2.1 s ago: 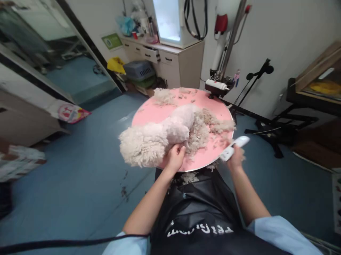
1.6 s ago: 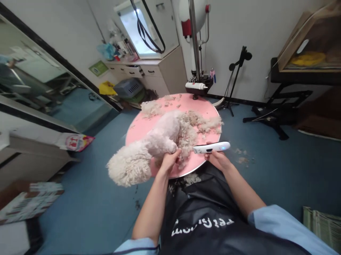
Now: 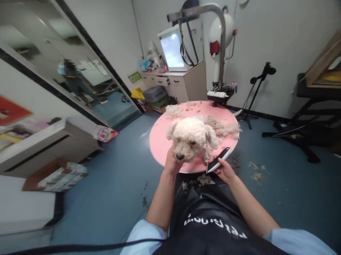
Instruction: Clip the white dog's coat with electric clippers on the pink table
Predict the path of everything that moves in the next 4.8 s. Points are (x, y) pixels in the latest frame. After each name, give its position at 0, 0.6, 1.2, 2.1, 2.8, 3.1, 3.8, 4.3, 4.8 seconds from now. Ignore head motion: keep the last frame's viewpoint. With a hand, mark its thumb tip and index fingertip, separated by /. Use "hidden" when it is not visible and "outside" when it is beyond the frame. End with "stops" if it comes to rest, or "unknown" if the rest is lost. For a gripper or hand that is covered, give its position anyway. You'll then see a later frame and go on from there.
white and black electric clippers: (219, 160) (223, 172) (220, 173) (214, 159) (218, 149) (218, 147) (208, 149) (212, 148) (213, 152)
small white dog: hidden (203, 139) (205, 141) hidden (204, 127) (206, 128) (204, 133) (207, 134) hidden
right hand: (217, 160)/(215, 159) (218, 170)/(218, 170) (215, 170)/(216, 171) (206, 160)/(212, 155) (205, 150)/(210, 148) (202, 148)/(208, 148) (196, 155)/(205, 158) (202, 155)/(206, 151) (205, 156)/(206, 152)

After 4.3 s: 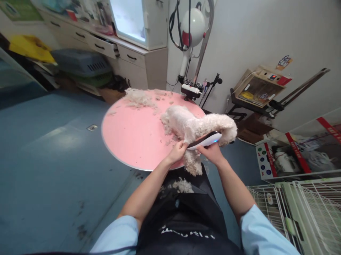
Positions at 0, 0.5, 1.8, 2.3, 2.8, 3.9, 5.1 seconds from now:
white and black electric clippers: (205, 140) (205, 144) (200, 148) (210, 149) (212, 149) (210, 156) (204, 146)
right hand: (197, 148)/(198, 144) (198, 149)/(198, 144) (198, 150)/(198, 147) (205, 149)/(205, 150) (201, 153)/(202, 152) (200, 160)/(201, 158) (201, 148)/(201, 145)

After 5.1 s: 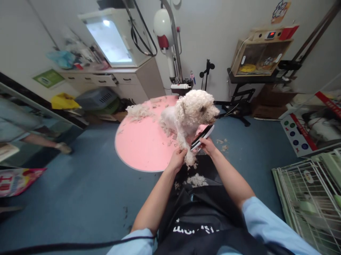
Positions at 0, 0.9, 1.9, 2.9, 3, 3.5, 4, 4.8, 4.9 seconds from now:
white and black electric clippers: (202, 137) (199, 138) (203, 150) (169, 140) (169, 135) (172, 125) (174, 130) (171, 139) (171, 140)
left hand: (190, 148)/(189, 149) (190, 150)/(189, 150) (191, 145)/(190, 144) (191, 150)/(193, 152) (192, 152)/(193, 155) (190, 153)/(193, 151) (192, 153)/(194, 152) (195, 155)/(195, 152) (195, 155)/(195, 153)
right hand: (199, 140)/(200, 136) (196, 137)/(197, 140) (196, 153)/(201, 150) (171, 149)/(169, 140) (169, 141)/(168, 132) (170, 135)/(171, 128) (173, 137)/(174, 131) (172, 146)/(174, 139) (170, 147)/(173, 139)

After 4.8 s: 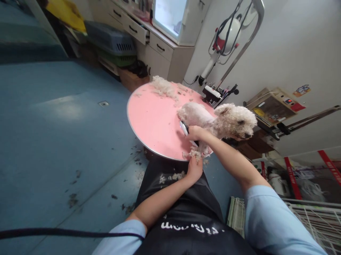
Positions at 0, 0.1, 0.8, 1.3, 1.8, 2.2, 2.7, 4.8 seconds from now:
white and black electric clippers: (187, 132) (187, 133) (209, 118) (204, 126) (207, 119) (195, 124) (194, 127) (190, 132)
left hand: (201, 158)/(201, 155) (201, 158)/(201, 156) (202, 157)/(200, 157) (201, 157)/(199, 155) (198, 159)/(198, 157) (197, 160)/(197, 158) (201, 158)/(198, 159) (194, 163)/(194, 162)
right hand: (185, 139)/(188, 134) (185, 139)/(187, 133) (202, 126)/(203, 119) (201, 132)/(203, 127) (202, 124)/(205, 116) (190, 130)/(195, 126) (193, 131)/(195, 126) (187, 140)/(191, 132)

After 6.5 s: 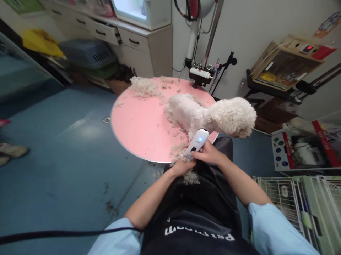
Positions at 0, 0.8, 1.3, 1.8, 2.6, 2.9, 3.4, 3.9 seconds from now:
white and black electric clippers: (197, 143) (214, 153) (177, 156) (206, 148) (197, 142) (199, 143) (198, 146) (203, 145)
small white dog: (205, 117) (199, 116) (198, 113) (193, 115) (201, 118) (199, 117) (200, 116) (197, 115)
left hand: (197, 162)/(194, 159) (191, 143)/(190, 148) (184, 136)/(180, 141) (186, 151)/(182, 140) (193, 156)/(190, 151) (193, 153)/(189, 152) (198, 150)/(191, 152) (191, 148)/(189, 151)
right hand: (191, 152)/(189, 145) (208, 154)/(203, 151) (174, 159)/(177, 153) (205, 149)/(202, 146) (199, 134)/(195, 140) (202, 136)/(197, 141) (203, 138)/(198, 145) (207, 138)/(200, 148)

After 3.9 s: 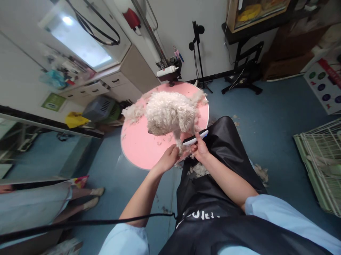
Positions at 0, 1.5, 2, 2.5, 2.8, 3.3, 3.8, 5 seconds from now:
white and black electric clippers: (196, 138) (203, 138) (203, 143) (205, 142) (209, 143) (216, 145) (210, 147) (206, 161)
right hand: (195, 130)/(196, 141) (200, 138)/(202, 138) (206, 134)/(202, 142) (206, 137)/(204, 142) (205, 144)/(207, 139) (208, 143)/(214, 140) (200, 148)/(210, 142) (196, 159)/(199, 152)

